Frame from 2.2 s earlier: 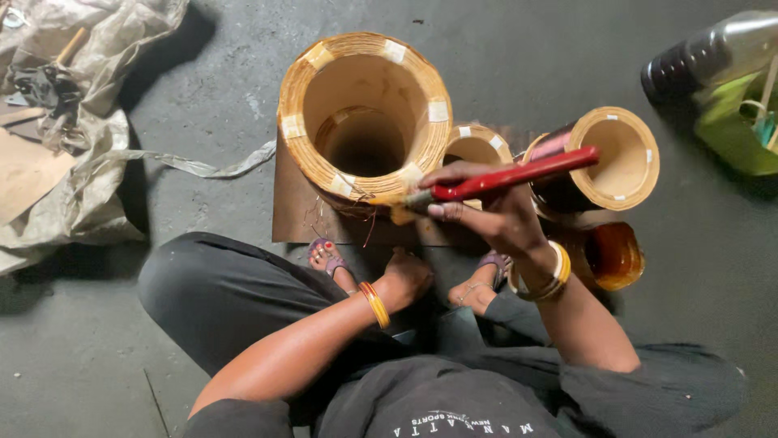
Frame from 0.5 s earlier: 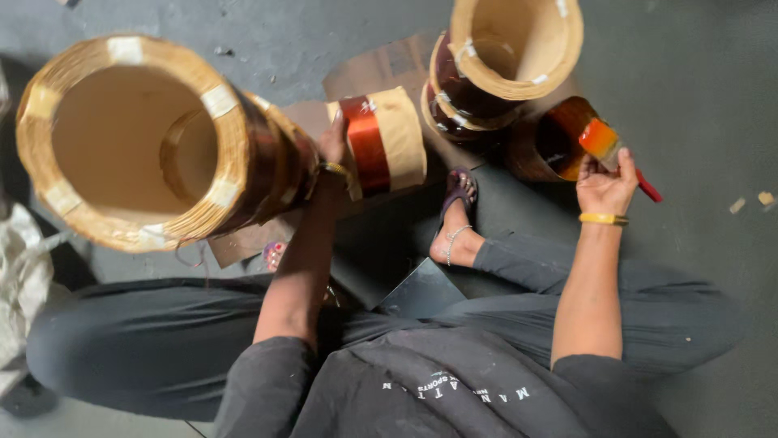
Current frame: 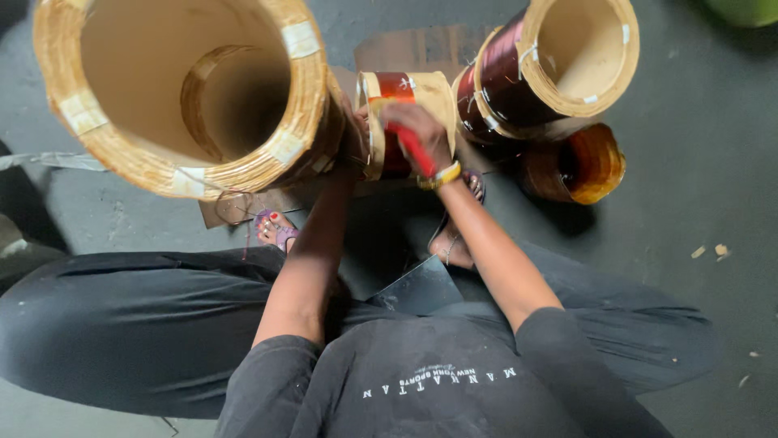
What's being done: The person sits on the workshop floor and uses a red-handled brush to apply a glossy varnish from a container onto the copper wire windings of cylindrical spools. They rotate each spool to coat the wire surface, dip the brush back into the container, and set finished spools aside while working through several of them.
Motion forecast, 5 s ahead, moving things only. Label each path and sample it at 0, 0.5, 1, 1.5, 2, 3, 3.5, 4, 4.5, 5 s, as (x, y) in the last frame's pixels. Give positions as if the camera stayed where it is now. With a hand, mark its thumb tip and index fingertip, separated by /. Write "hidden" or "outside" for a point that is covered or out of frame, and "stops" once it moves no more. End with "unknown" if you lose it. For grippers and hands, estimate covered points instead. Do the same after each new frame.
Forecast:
red-handled paintbrush: (406, 139) (414, 83) (430, 209) (454, 61) (465, 124) (459, 54) (407, 133) (402, 201) (423, 36) (417, 106)
left hand: (342, 86)/(374, 87) (364, 87)/(395, 94) (368, 88)/(393, 94) (373, 88)/(396, 93) (382, 92)/(398, 95) (404, 100)/(389, 62) (386, 103)/(385, 75) (372, 100)/(382, 85) (394, 84)/(413, 79) (370, 86)/(396, 86)
right hand: (390, 121)/(375, 102) (396, 86)/(398, 69) (416, 193)/(405, 178) (439, 54)/(448, 33) (444, 117)/(437, 98) (442, 42)/(446, 28) (396, 136)/(389, 116) (392, 190)/(381, 181) (389, 47)/(387, 25) (401, 102)/(412, 80)

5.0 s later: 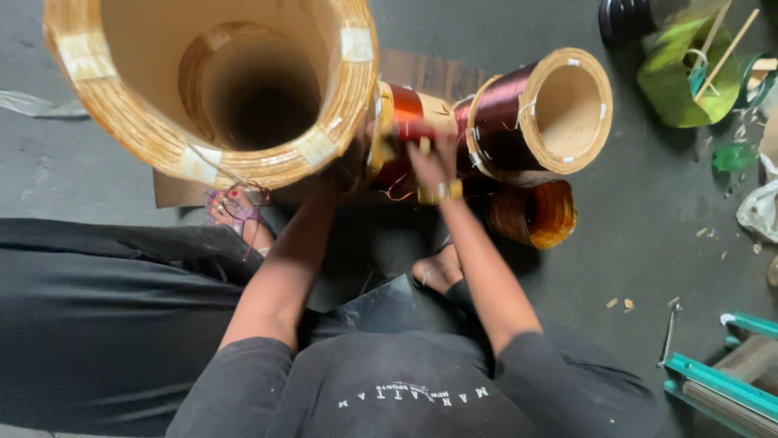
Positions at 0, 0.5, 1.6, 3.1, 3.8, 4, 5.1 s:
red-handled paintbrush: (416, 131) (440, 199) (591, 219) (423, 167) (434, 238) (464, 120) (419, 150)
small spool with orange copper winding: (408, 139) (411, 139) (406, 161) (415, 134) (410, 152) (407, 157) (408, 142)
left hand: (378, 102)/(400, 107) (391, 101)/(405, 111) (391, 113)/(408, 125) (357, 78)/(414, 101) (408, 90)/(420, 90) (412, 111)/(420, 101) (393, 106)/(404, 110)
right hand: (401, 124)/(416, 105) (426, 188)/(421, 176) (566, 190)/(575, 190) (403, 159)/(401, 144) (425, 216)/(416, 201) (453, 113)/(456, 95) (410, 129)/(406, 116)

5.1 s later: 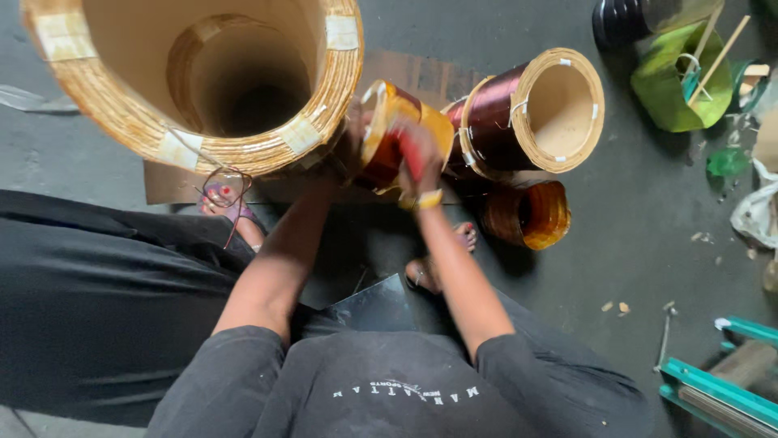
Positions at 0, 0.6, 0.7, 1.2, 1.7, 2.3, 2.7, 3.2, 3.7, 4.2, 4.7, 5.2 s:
red-handled paintbrush: (408, 146) (419, 44) (435, 78) (563, 227) (573, 245) (461, 155) (480, 192) (467, 175) (473, 245) (498, 223) (380, 122) (379, 104)
small spool with orange copper winding: (399, 140) (394, 143) (394, 142) (407, 153) (398, 155) (387, 153) (392, 154) (392, 154) (402, 156) (390, 136) stops
left hand: (383, 103)/(395, 108) (379, 101)/(389, 113) (391, 98)/(396, 111) (401, 104)/(397, 124) (370, 117)/(380, 132) (362, 126)/(369, 135) (362, 128)/(367, 134) (363, 130)/(365, 133) (392, 139)/(390, 135) (403, 173)/(404, 171) (409, 241)/(408, 235) (361, 274)/(357, 276)
right hand: (399, 126)/(395, 113) (398, 50)/(403, 33) (410, 74)/(418, 67) (544, 205)/(556, 200) (559, 219)/(571, 219) (448, 135)/(457, 125) (455, 176)/(458, 163) (442, 154)/(449, 139) (450, 236)/(451, 217) (473, 211)/(481, 192) (362, 117)/(352, 98) (349, 134)/(341, 116)

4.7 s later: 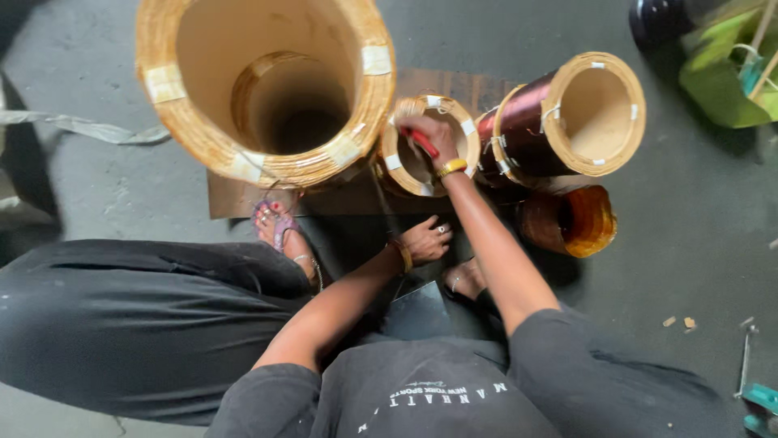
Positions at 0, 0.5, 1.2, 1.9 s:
red-handled paintbrush: (417, 135) (415, 118) (484, 189) (466, 205)
large spool with dark copper winding: (270, 71) (270, 71) (264, 73) (255, 48)
left hand: (448, 250)/(447, 244) (402, 281)/(398, 283) (339, 159)/(326, 129) (348, 134)/(301, 99)
right hand: (400, 132)/(390, 115) (388, 148)/(380, 132) (482, 188)/(464, 189) (436, 210)/(434, 192)

